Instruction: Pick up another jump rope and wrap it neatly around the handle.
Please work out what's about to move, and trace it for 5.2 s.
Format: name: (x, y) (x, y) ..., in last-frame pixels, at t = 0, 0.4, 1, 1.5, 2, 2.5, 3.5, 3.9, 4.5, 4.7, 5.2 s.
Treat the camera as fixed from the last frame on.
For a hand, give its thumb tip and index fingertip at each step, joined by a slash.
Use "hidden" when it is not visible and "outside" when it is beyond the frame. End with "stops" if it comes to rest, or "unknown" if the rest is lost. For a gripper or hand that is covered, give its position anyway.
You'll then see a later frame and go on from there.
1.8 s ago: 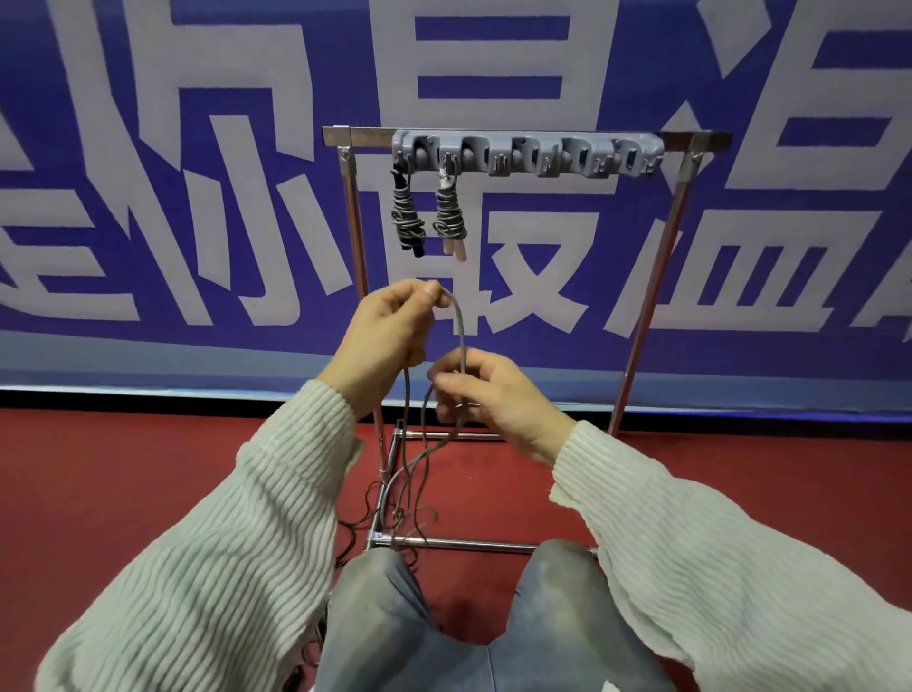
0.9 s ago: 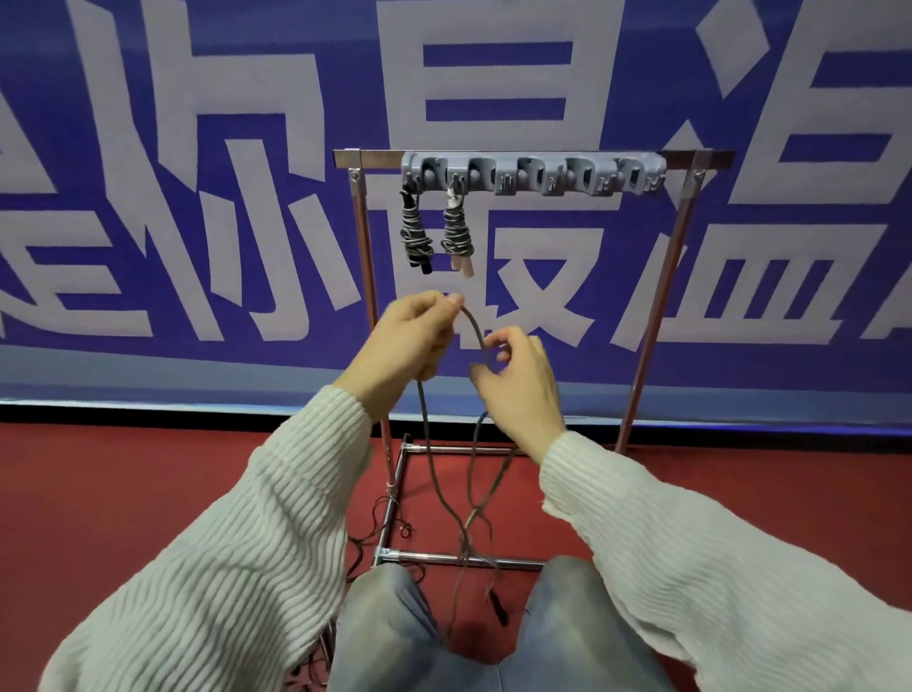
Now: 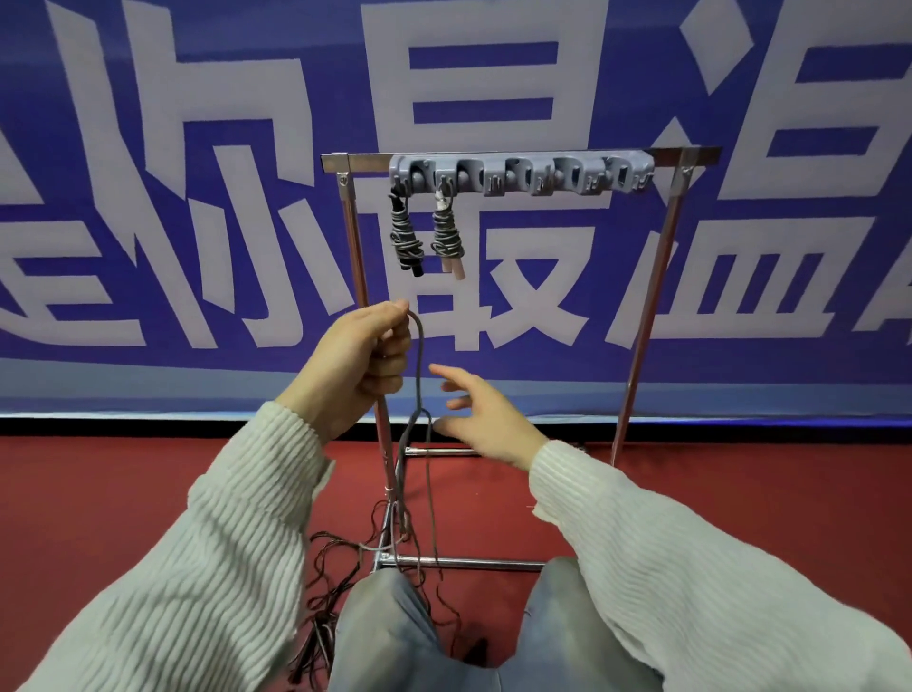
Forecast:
gray jump rope with black handles: (419, 414) (450, 377) (548, 447) (453, 420) (443, 392) (468, 433) (465, 441) (486, 460) (465, 472) (478, 485) (452, 509)
left hand: (407, 305)/(386, 335) (297, 306)/(282, 329) (269, 329)/(285, 341) (435, 278)/(453, 276) (482, 510)/(468, 451) (413, 358)/(402, 360) (439, 302)/(443, 315) (413, 349)/(459, 395) (448, 454)/(455, 473) (427, 418)/(449, 430) (450, 397)/(484, 439)
right hand: (434, 421)/(430, 367) (494, 393)/(472, 398) (606, 410)/(595, 419) (412, 460)/(422, 417) (465, 248)/(476, 258) (518, 393)/(519, 395) (440, 462)/(467, 448) (483, 393)/(493, 416) (495, 392)/(492, 407) (494, 415)/(492, 422) (453, 402)/(440, 433)

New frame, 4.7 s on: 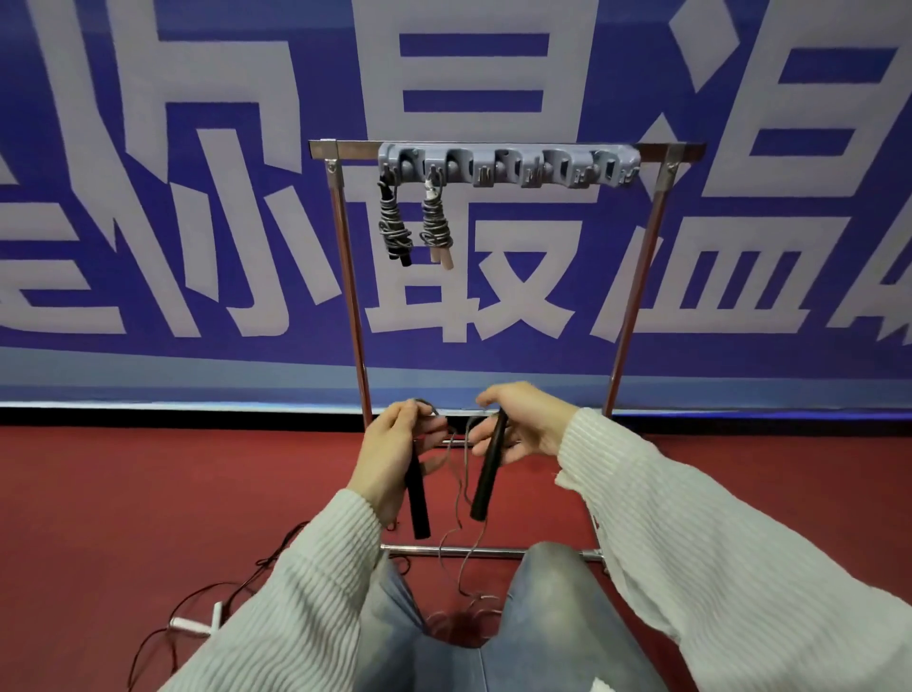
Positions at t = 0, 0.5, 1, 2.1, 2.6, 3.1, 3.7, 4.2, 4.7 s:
gray jump rope with black handles: (463, 471) (437, 493) (450, 434) (433, 377) (467, 379) (410, 400) (500, 480) (440, 417) (464, 399)
left hand: (414, 405)/(435, 416) (437, 383)/(470, 425) (468, 349)/(457, 402) (431, 361)/(453, 388) (458, 378)/(466, 395) (412, 364)/(424, 410) (495, 485)/(480, 504) (438, 419)/(420, 430) (454, 403)/(444, 419)
right hand: (480, 402)/(477, 410) (439, 389)/(426, 419) (451, 387)/(441, 409) (478, 406)/(477, 411) (482, 401)/(488, 420) (523, 370)/(513, 383) (451, 444)/(487, 456) (469, 469)/(480, 482) (480, 428)/(484, 472)

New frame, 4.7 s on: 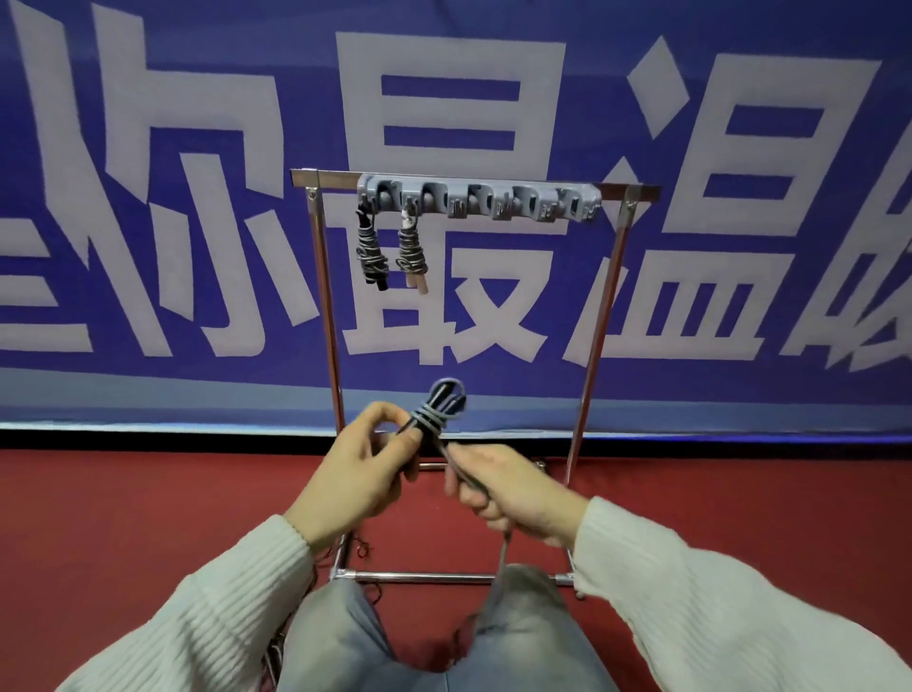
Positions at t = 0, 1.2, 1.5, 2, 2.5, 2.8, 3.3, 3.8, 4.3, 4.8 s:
gray jump rope with black handles: (430, 418) (467, 473) (400, 424) (421, 405) (457, 484) (417, 451) (476, 577) (373, 420) (493, 537) (401, 441)
left hand: (420, 421)/(411, 437) (452, 499)/(445, 502) (400, 437)/(391, 458) (411, 428)/(413, 436) (433, 494)/(430, 509) (410, 462)/(398, 474) (453, 586)/(436, 597) (368, 438)/(374, 447) (472, 551)/(474, 554) (378, 461)/(399, 478)
right hand: (445, 446)/(449, 489) (458, 447)/(457, 459) (441, 491)/(463, 503) (449, 450)/(444, 474) (459, 471)/(455, 486) (446, 489)/(460, 496) (450, 528)/(442, 519) (463, 463)/(455, 461) (455, 472)/(448, 479) (437, 479)/(425, 485)

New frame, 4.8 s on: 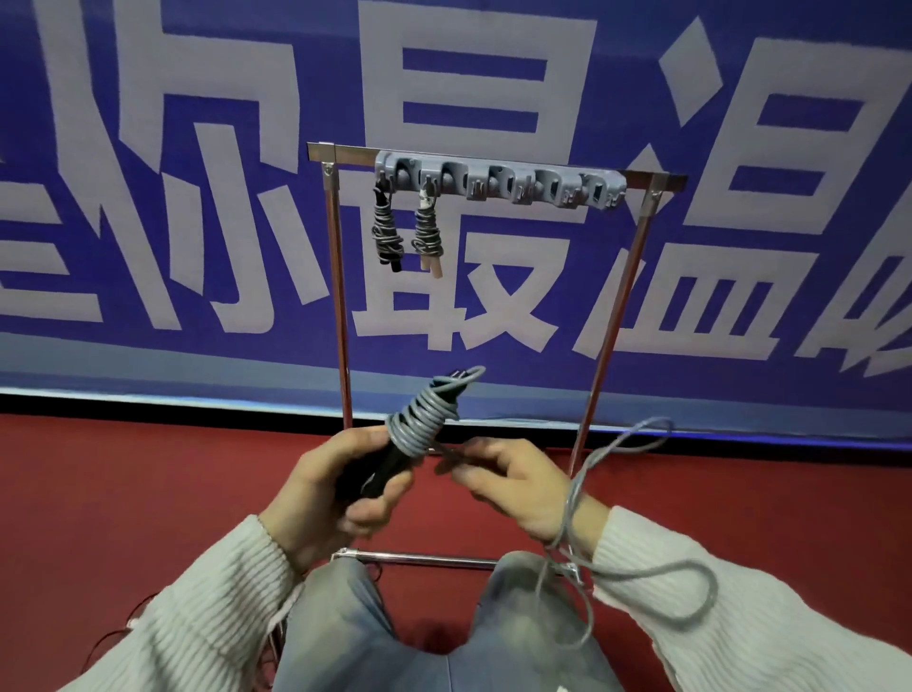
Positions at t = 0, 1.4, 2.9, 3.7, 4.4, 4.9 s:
gray jump rope with black handles: (418, 425) (440, 450) (395, 337) (286, 324) (257, 328) (286, 356)
left hand: (397, 444)/(415, 463) (426, 463)/(423, 481) (388, 348)/(412, 357) (292, 330)/(311, 333) (260, 335)/(281, 337) (283, 362)/(296, 362)
right hand: (451, 465)/(438, 470) (468, 520)/(467, 539) (411, 450)/(412, 434) (502, 457)/(524, 495) (577, 462)/(579, 476) (591, 498)/(604, 495)

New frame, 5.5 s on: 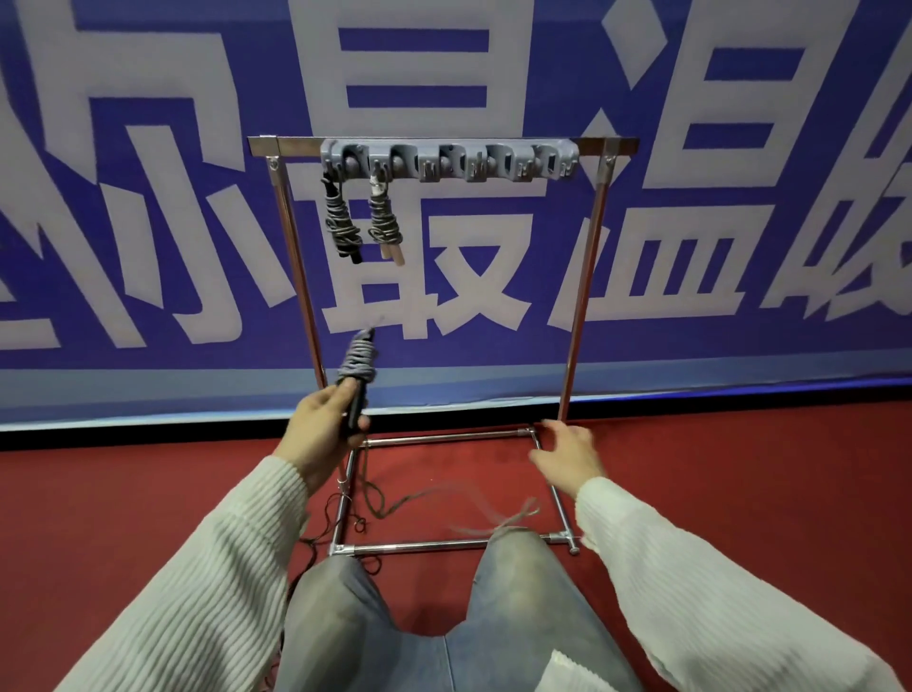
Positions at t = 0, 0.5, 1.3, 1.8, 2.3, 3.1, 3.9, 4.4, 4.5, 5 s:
gray jump rope with black handles: (358, 371) (408, 368) (488, 480) (512, 524) (409, 458) (417, 439) (449, 416) (435, 433) (410, 424) (404, 448)
left hand: (355, 382)/(368, 393) (397, 381)/(421, 393) (464, 498)/(462, 502) (478, 539)/(471, 532) (397, 472)/(384, 480) (406, 461)/(389, 478) (436, 457)/(441, 472) (449, 464)/(441, 460) (428, 450)/(423, 445) (440, 459)/(429, 456)
right hand: (532, 456)/(541, 423) (442, 423)/(433, 432) (455, 456)/(459, 460) (442, 466)/(438, 465) (452, 508)/(450, 507) (447, 496)/(449, 507) (457, 465)/(446, 441) (462, 484)/(451, 480) (448, 481)/(450, 477) (447, 479)/(449, 477)

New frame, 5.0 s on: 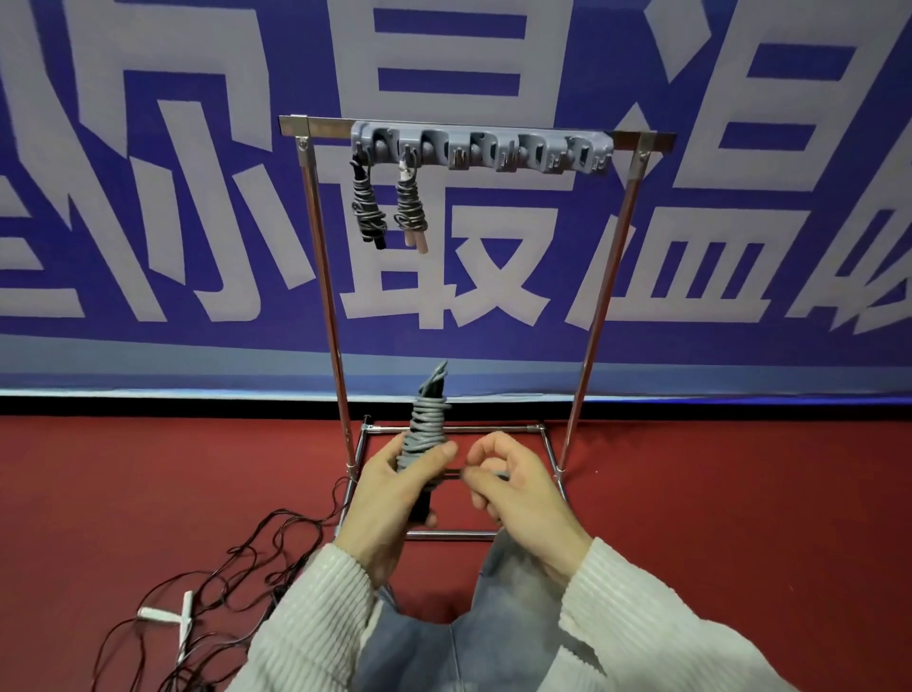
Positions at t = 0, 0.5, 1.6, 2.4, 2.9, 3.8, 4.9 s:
gray jump rope with black handles: (425, 435) (418, 458) (524, 603) (481, 474) (422, 453) (426, 460) (437, 434)
left hand: (461, 449)/(449, 445) (433, 446)/(422, 426) (522, 611)/(513, 571) (501, 496)/(482, 467) (431, 455)/(445, 456) (435, 488)/(413, 455) (443, 457)/(453, 433)
right hand: (465, 469)/(467, 467) (452, 495)/(453, 494) (466, 538)/(470, 529) (479, 486)/(459, 477) (471, 491)/(454, 483) (441, 487)/(445, 472) (457, 470)/(456, 457)

